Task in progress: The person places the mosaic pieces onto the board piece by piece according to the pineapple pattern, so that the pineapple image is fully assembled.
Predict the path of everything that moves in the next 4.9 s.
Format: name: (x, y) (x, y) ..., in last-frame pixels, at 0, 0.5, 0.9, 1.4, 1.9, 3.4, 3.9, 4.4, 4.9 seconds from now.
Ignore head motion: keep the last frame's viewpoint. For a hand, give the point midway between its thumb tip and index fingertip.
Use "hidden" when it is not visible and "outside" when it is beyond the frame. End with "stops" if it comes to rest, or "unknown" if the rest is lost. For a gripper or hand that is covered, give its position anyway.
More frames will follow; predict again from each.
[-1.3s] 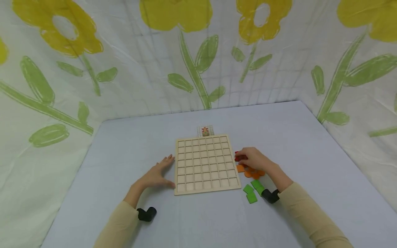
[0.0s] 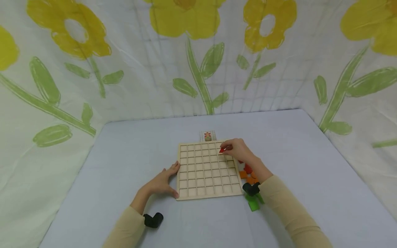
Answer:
red triangle mosaic piece: (222, 150) (214, 152) (209, 152) stops
right hand: (219, 151) (211, 152) (206, 152) (203, 151) (202, 151) (220, 148) (241, 154) (239, 159) (239, 159)

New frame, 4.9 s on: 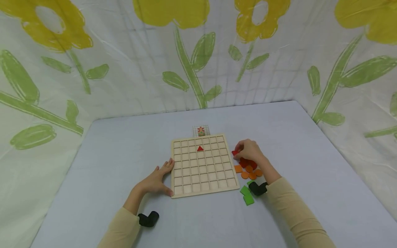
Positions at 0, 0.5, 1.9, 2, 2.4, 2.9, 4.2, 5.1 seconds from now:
red quarter-circle mosaic piece: (235, 152) (224, 149) (194, 156) stops
right hand: (232, 154) (220, 149) (193, 153) (192, 152) (189, 155) (189, 154) (190, 153) (229, 154)

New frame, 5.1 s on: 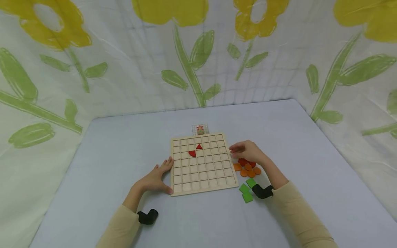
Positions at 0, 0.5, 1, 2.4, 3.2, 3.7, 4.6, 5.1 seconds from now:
orange square mosaic piece: (238, 167) (238, 167) (237, 166) (216, 155) (202, 152) stops
right hand: (228, 153) (234, 167) (234, 169) (213, 156) (199, 152) (199, 149) (197, 144) (197, 145)

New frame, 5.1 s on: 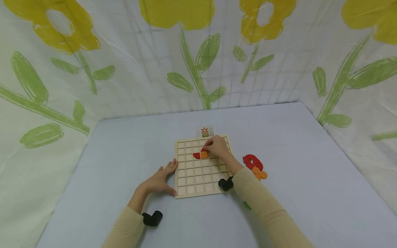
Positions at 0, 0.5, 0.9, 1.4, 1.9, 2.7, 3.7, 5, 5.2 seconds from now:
red quarter-circle mosaic piece: (260, 166) (260, 166) (260, 166) (260, 166) (262, 165) (262, 162) (225, 155) (212, 153) (212, 154)
right hand: (202, 147) (230, 143) (243, 150) (248, 159) (258, 163) (258, 164) (224, 151) (211, 150) (210, 151)

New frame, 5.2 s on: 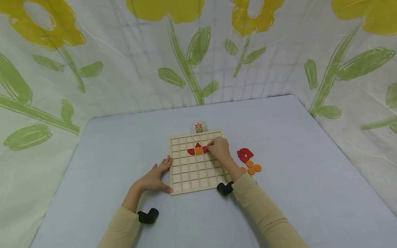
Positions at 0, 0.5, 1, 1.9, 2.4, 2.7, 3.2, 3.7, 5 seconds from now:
red quarter-circle mosaic piece: (250, 154) (250, 154) (250, 154) (250, 154) (250, 153) (253, 149) (250, 149) (224, 149) (191, 160)
right hand: (204, 147) (203, 147) (207, 144) (246, 147) (246, 155) (246, 155) (246, 150) (222, 147) (190, 158)

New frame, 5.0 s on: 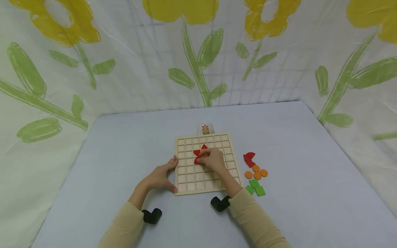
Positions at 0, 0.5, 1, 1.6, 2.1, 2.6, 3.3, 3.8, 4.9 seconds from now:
orange round mosaic piece: (264, 173) (264, 173) (264, 173) (264, 173) (264, 173) (265, 173) (252, 162) (229, 162) (207, 159)
right hand: (196, 159) (196, 159) (197, 159) (232, 153) (260, 164) (262, 175) (250, 164) (225, 163) (203, 160)

